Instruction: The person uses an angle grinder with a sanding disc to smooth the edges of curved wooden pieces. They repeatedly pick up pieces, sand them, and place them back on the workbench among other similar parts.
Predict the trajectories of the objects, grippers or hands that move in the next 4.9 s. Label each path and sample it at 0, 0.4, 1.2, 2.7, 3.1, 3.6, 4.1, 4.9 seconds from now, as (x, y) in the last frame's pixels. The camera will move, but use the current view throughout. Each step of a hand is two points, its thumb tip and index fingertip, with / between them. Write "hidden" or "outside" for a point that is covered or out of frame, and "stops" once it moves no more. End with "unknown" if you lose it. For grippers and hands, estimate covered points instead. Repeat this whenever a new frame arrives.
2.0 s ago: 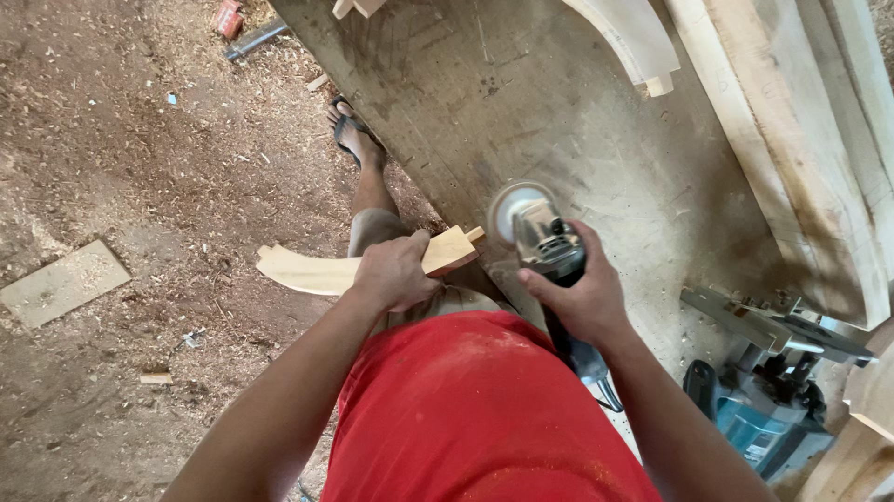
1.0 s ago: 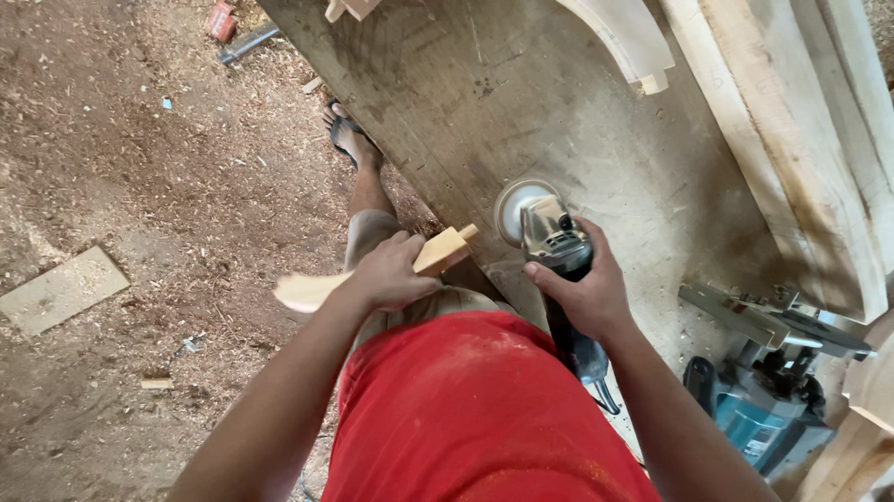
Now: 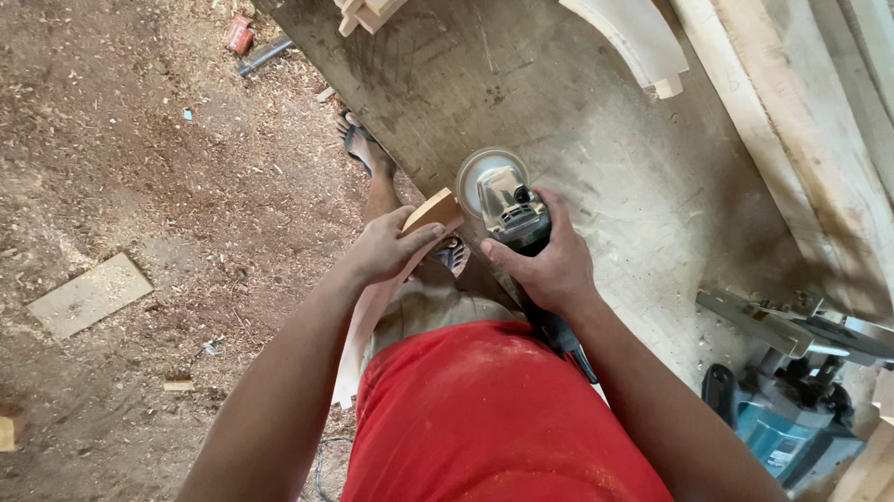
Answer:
angle grinder with sanding disc: (522, 237) (522, 240) (536, 240) (549, 250) (530, 254) (567, 255) (590, 255) (633, 267)
long curved wooden piece with tenons: (386, 284) (385, 282) (386, 279) (389, 260) (387, 264) (393, 268) (353, 261) (254, 128)
left hand: (438, 229)/(427, 220) (439, 230)/(427, 221) (441, 232)/(425, 225) (435, 249)/(422, 238) (435, 252)/(419, 240) (440, 253)/(426, 235) (387, 205)/(410, 208) outside
right hand: (487, 248)/(533, 190) (486, 249)/(531, 192) (501, 245)/(539, 194) (516, 253)/(558, 202) (495, 267)/(533, 210) (540, 253)/(574, 210) (561, 251)/(596, 208) (609, 256)/(648, 222)

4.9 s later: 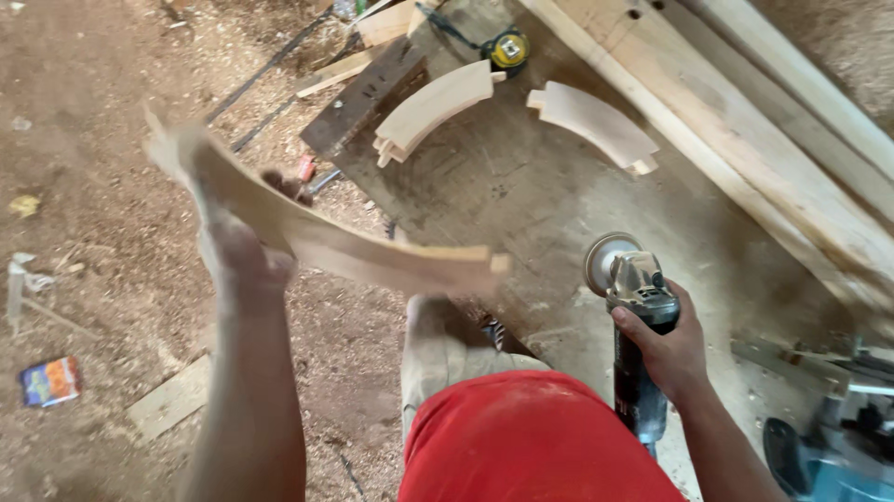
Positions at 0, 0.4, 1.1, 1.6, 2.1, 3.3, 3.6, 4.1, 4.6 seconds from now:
angle grinder with sanding disc: (644, 323) (669, 332) (691, 343) (606, 313) (540, 298) stops
long curved wooden piece with tenons: (314, 237) (459, 256) (466, 260) (424, 337) (424, 331) stops
left hand: (190, 169)/(243, 163) (404, 233)/(404, 256) (544, 281)/(539, 243) (460, 307)/(449, 311) stops
right hand: (617, 315)/(652, 281) (645, 322)/(683, 291) (669, 336)/(710, 306) (576, 317)/(614, 270) (511, 309)/(547, 257) stops

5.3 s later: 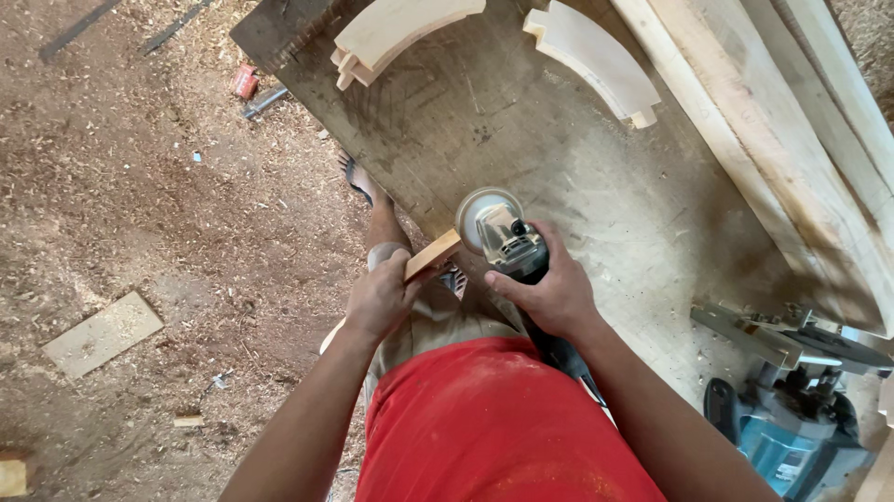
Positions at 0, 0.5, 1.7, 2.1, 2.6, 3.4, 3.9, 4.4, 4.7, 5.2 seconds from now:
angle grinder with sanding disc: (521, 264) (540, 261) (514, 264) (514, 265) (538, 263) (529, 259) (551, 262) (527, 262) (523, 262) (552, 258)
long curved wooden piece with tenons: (391, 283) (392, 282) (376, 338) (376, 339) (378, 338) (379, 336) (390, 339) (383, 347) stops
left hand: (428, 274)/(409, 272) (428, 272)/(408, 271) (419, 251)/(431, 270) (418, 251)/(432, 269) (419, 252)/(429, 269) (419, 254)/(425, 273) (448, 286)/(412, 245) (446, 278)/(418, 253) stops
right hand: (490, 280)/(522, 225) (509, 269)/(544, 220) (484, 280)/(522, 222) (484, 281)/(523, 221) (504, 268)/(541, 216) (500, 270)/(531, 219) (520, 268)/(559, 217) (496, 280)/(533, 220) (492, 280)/(525, 221) (519, 261)/(557, 213)

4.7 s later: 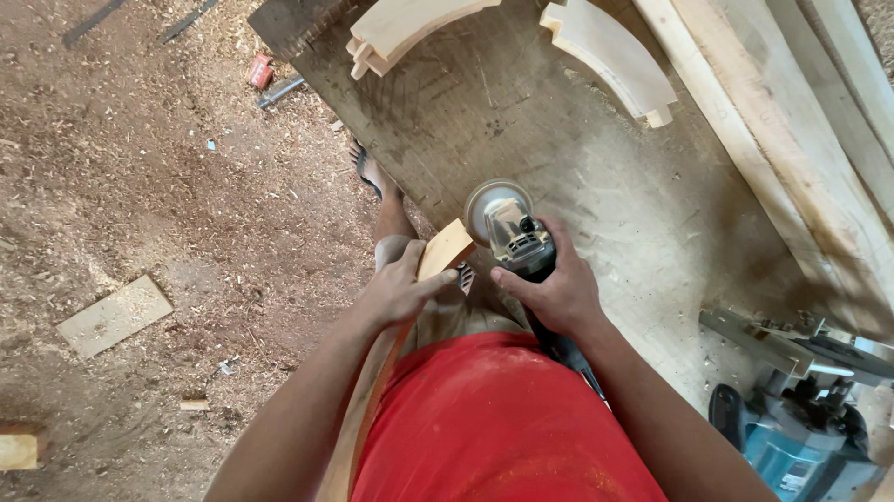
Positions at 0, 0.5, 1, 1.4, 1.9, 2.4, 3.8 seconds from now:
angle grinder with sanding disc: (529, 259) (559, 257) (547, 266) (525, 261) (520, 259) (522, 260) (529, 261)
long curved wooden piece with tenons: (387, 339) (386, 342) (321, 327) (292, 295) (293, 295) (291, 295) (292, 286)
left hand: (453, 274)/(425, 250) (446, 272)/(427, 249) (421, 259)/(416, 265) (427, 244)/(414, 243) (427, 245)/(416, 246) (428, 243)/(415, 251) (430, 242)/(418, 243)
right hand: (498, 276)/(534, 219) (526, 259)/(566, 213) (517, 275)/(553, 223) (495, 276)/(530, 217) (490, 278)/(526, 217) (492, 280)/(529, 217) (499, 278)/(535, 219)

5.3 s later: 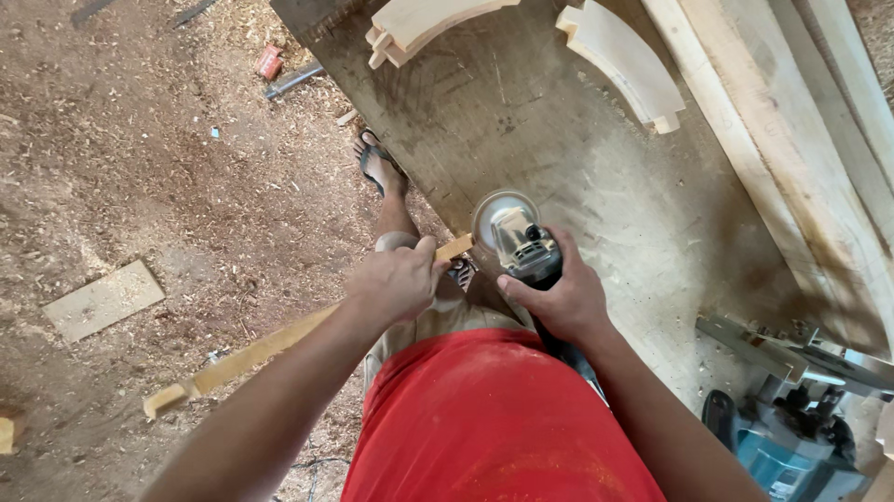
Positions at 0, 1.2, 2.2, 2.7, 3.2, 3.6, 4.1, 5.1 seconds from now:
angle grinder with sanding disc: (535, 269) (532, 273) (565, 274) (564, 272) (537, 273) (529, 274) stops
long curved wooden piece with tenons: (319, 326) (355, 333) (345, 336) (365, 295) (372, 271) (371, 273) (366, 271) (354, 268)
left hand: (446, 255)/(420, 262) (448, 276)/(435, 240) (450, 283)/(428, 253) (448, 306)/(424, 261) (445, 289)/(425, 250) (448, 292)/(428, 250) (443, 291)/(424, 251) (431, 288)/(422, 253)
right hand: (506, 285)/(541, 230) (500, 286)/(541, 230) (534, 276)/(575, 232) (535, 276)/(570, 229) (504, 290)/(543, 231) stops

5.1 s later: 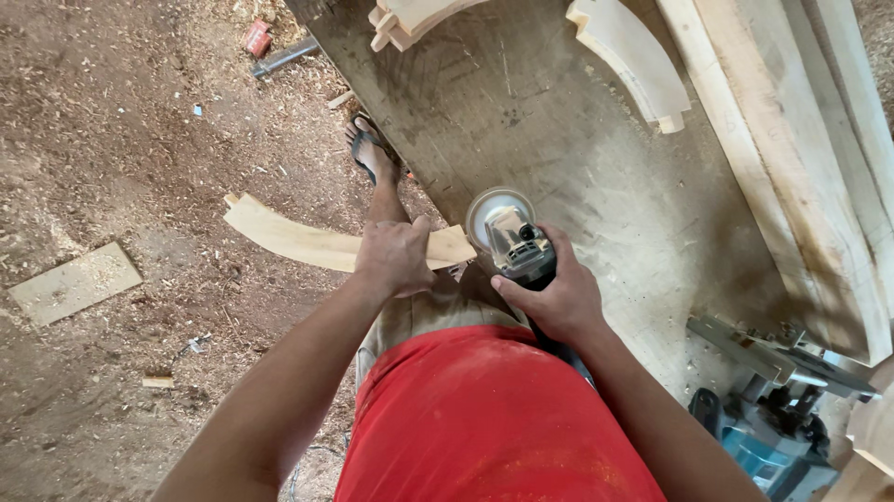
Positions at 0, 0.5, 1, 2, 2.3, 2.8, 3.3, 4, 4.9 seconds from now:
angle grinder with sanding disc: (529, 268) (529, 269) (539, 265) (594, 267) (677, 258) (745, 284) (718, 361) (609, 356) (597, 405)
long curved wooden piece with tenons: (346, 251) (347, 251) (366, 260) (394, 257) (457, 281) (538, 328) (601, 400) (508, 257) outside
left hand: (426, 274)/(417, 238) (427, 274)/(417, 238) (436, 278)/(420, 240) (430, 287)/(434, 223) (510, 322)/(509, 270) (599, 392)/(618, 327) (650, 465)/(635, 377) (588, 303)/(550, 233) outside
right hand: (499, 284)/(538, 225) (499, 285)/(538, 226) (505, 280)/(544, 223) (570, 262)/(602, 221) (695, 255)/(702, 208) (845, 278)/(736, 239) (787, 375)/(725, 294) (596, 353)/(617, 342) (563, 416)/(599, 424)

